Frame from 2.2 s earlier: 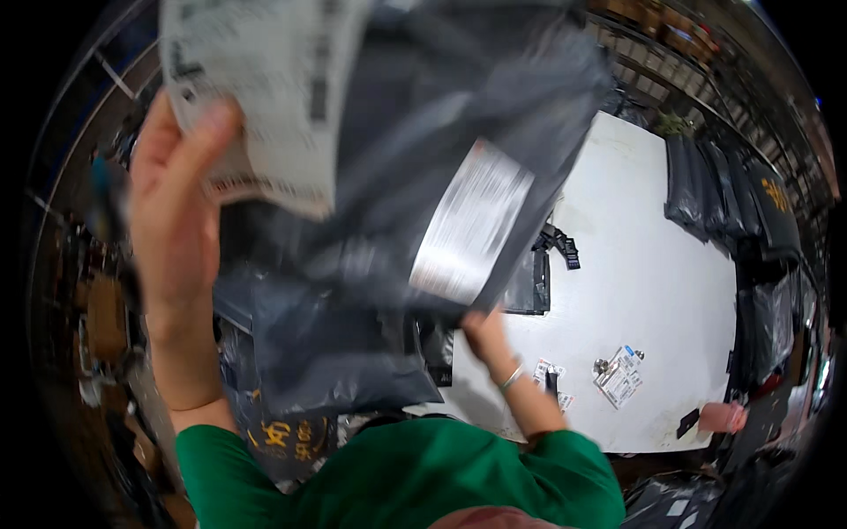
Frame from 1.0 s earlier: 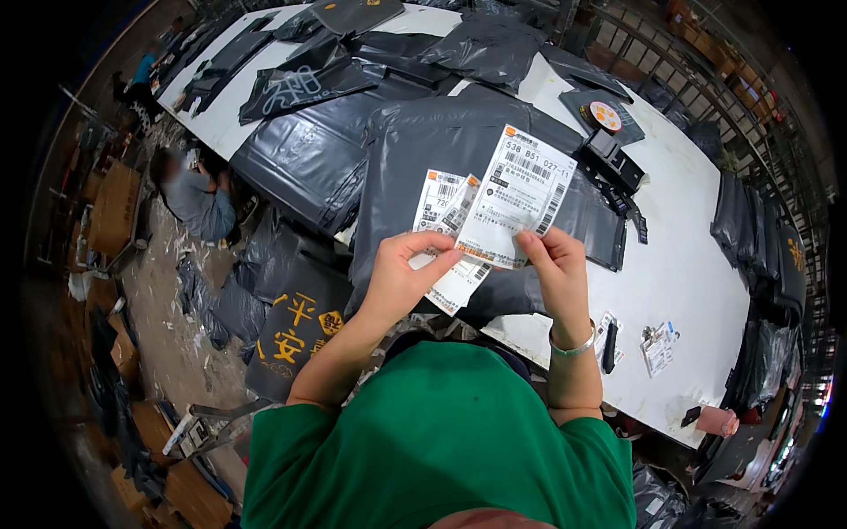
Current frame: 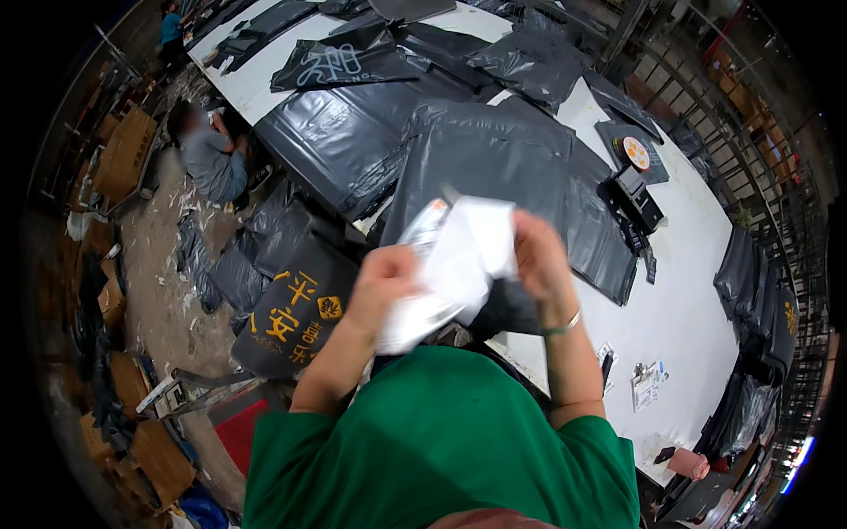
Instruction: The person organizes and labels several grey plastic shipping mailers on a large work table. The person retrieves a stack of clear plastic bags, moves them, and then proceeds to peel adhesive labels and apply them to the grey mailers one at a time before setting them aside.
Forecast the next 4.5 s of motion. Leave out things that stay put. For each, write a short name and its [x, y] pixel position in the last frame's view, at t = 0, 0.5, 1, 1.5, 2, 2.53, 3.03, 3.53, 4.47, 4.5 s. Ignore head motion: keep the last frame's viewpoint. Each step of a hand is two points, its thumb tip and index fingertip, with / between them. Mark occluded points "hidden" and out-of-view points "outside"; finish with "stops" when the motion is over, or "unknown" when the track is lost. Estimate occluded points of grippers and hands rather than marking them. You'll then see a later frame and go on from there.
grey plastic mailer: [479, 192] [479, 192] [500, 203] [758, 117] [774, 140] hidden hidden hidden hidden hidden
grey plastic mailer: hidden hidden hidden [474, 213] [474, 213] [474, 213] [474, 213] [474, 213] [519, 191] [534, 184]
white shipping label marked 538: [484, 238] [508, 163] [517, 169] [794, 150] hidden hidden hidden hidden hidden hidden
white shipping label marked 901: [475, 214] [456, 192] [443, 177] [726, 59] [616, 174] [559, 233] [468, 275] [497, 223] [525, 239] [532, 242]
white shipping label marked 720: [453, 224] [431, 214] [415, 208] [695, 112] [581, 153] [484, 300] [461, 322] [477, 273] [501, 195] [526, 199]
left hand: [397, 280]/[401, 271] [266, 312]/[237, 294] [430, 176]/[437, 176] [722, 71]/[714, 66] [596, 177]/[592, 147] [494, 278]/[497, 272] [470, 288]/[468, 286] [293, 366]/[291, 360] [499, 187]/[493, 176] [524, 192]/[518, 179]
right hand: [526, 214]/[511, 217] [493, 169]/[498, 150] [550, 269]/[555, 258] [752, 173]/[747, 165] [619, 214]/[615, 210] [560, 272]/[560, 279] [488, 284]/[488, 275] [489, 258]/[490, 250] [507, 306]/[508, 304] [507, 304]/[509, 298]

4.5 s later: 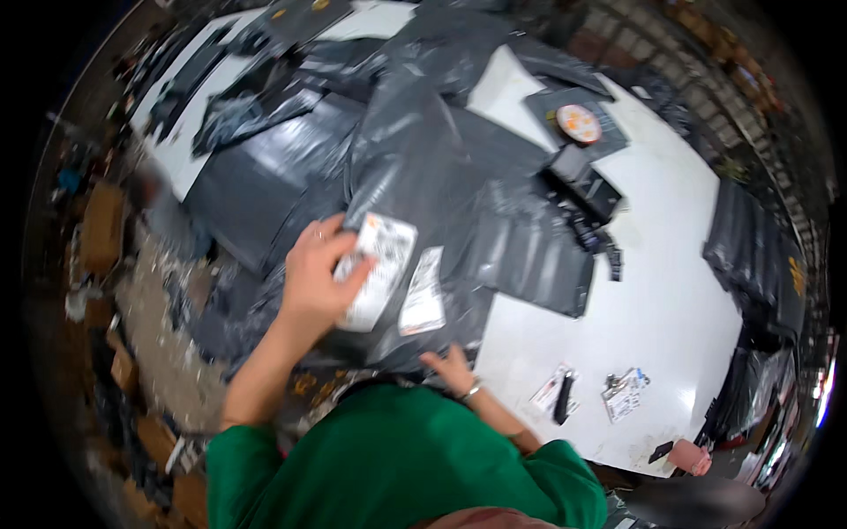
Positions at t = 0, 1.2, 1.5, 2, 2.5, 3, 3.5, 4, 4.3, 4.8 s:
grey plastic mailer: hidden [348, 287] [348, 287] [348, 287] [348, 287] [374, 271] [602, 60] [717, 67] hidden hidden
white shipping label marked 720: [375, 271] [382, 304] [373, 314] [429, 260] [403, 310] [403, 310] [621, 121] hidden hidden hidden
left hand: [368, 264]/[360, 249] [349, 357]/[353, 352] [344, 363]/[349, 360] [251, 367]/[254, 363] [285, 382]/[282, 374] [330, 259]/[324, 251] [593, 253]/[659, 208] [439, 373]/[448, 361] [392, 403]/[397, 388] [292, 440]/[292, 428]
right hand: [423, 353]/[432, 339] [397, 366]/[382, 346] [385, 369]/[374, 352] [465, 273]/[456, 269] [380, 311]/[384, 288] [429, 369]/[451, 325] [596, 191]/[610, 172] [539, 287]/[535, 279] [416, 340]/[409, 335] [318, 360]/[318, 357]

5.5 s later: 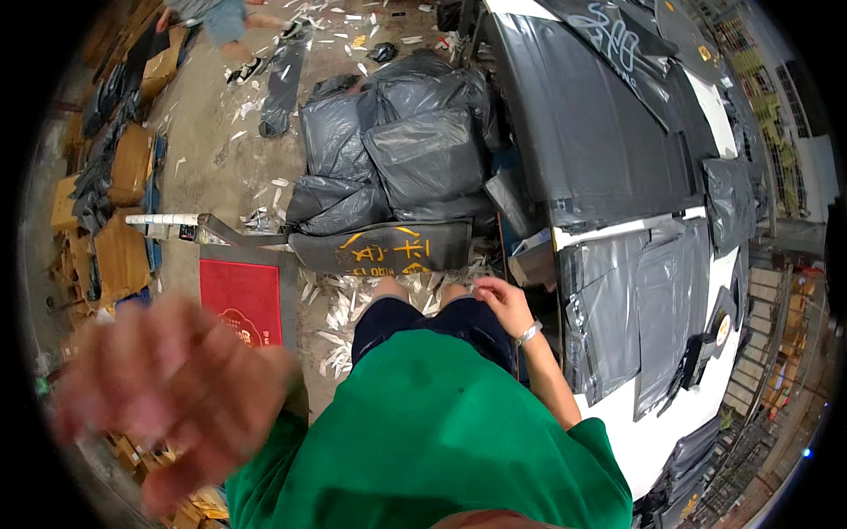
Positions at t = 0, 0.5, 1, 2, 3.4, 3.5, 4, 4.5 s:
white shipping label marked 760: hidden hidden hidden hidden [570, 504] [571, 505] [579, 510] [603, 509]
stack of white shipping labels: hidden hidden hidden hidden [567, 504] [568, 506] [575, 512] [600, 510]
pink water bottle: outside outside outside outside outside outside outside [622, 499]
right hand: [486, 292]/[481, 283] [478, 413]/[483, 405] [435, 479]/[440, 476] [578, 446]/[582, 451] [565, 521]/[567, 518] outside outside [619, 499]/[627, 497]

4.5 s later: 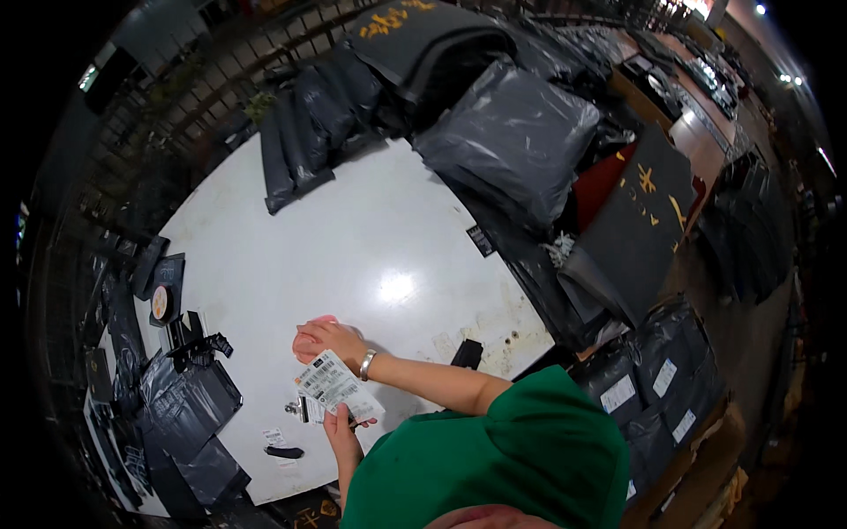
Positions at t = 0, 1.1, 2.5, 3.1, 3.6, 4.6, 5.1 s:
grey plastic mailer: [513, 139] [513, 139] [513, 139] [513, 139] [508, 136] [524, 249] outside
white shipping label marked 760: [337, 387] [481, 287] [456, 303] [533, 141] [534, 145] [583, 297] hidden
stack of white shipping labels: [341, 394] [441, 320] [475, 354] [344, 446] [261, 488] [332, 385] [368, 333]
left hand: [341, 403]/[347, 396] [438, 333]/[442, 316] [468, 340]/[467, 340] [342, 467]/[345, 464] [267, 477]/[271, 478] [490, 207]/[488, 197] [361, 330]/[358, 318]
right hand: [316, 356]/[305, 341] [495, 303]/[486, 311] [485, 318]/[480, 315] [523, 146]/[527, 155] [530, 217]/[549, 207] [582, 295]/[568, 276] [479, 176]/[503, 152]

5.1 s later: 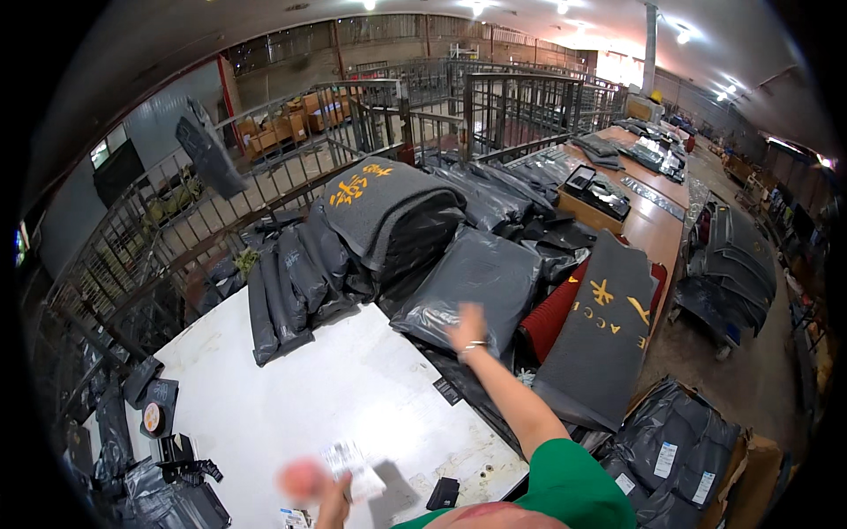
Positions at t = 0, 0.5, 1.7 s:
grey plastic mailer: [472, 287] [483, 293] [507, 391]
stack of white shipping labels: [352, 472] [328, 512] [446, 465]
left hand: [344, 469]/[342, 459] [341, 505]/[341, 495] [443, 478]/[410, 445]
right hand: [444, 331]/[464, 306] [488, 357]/[507, 354] [464, 473]/[464, 478]

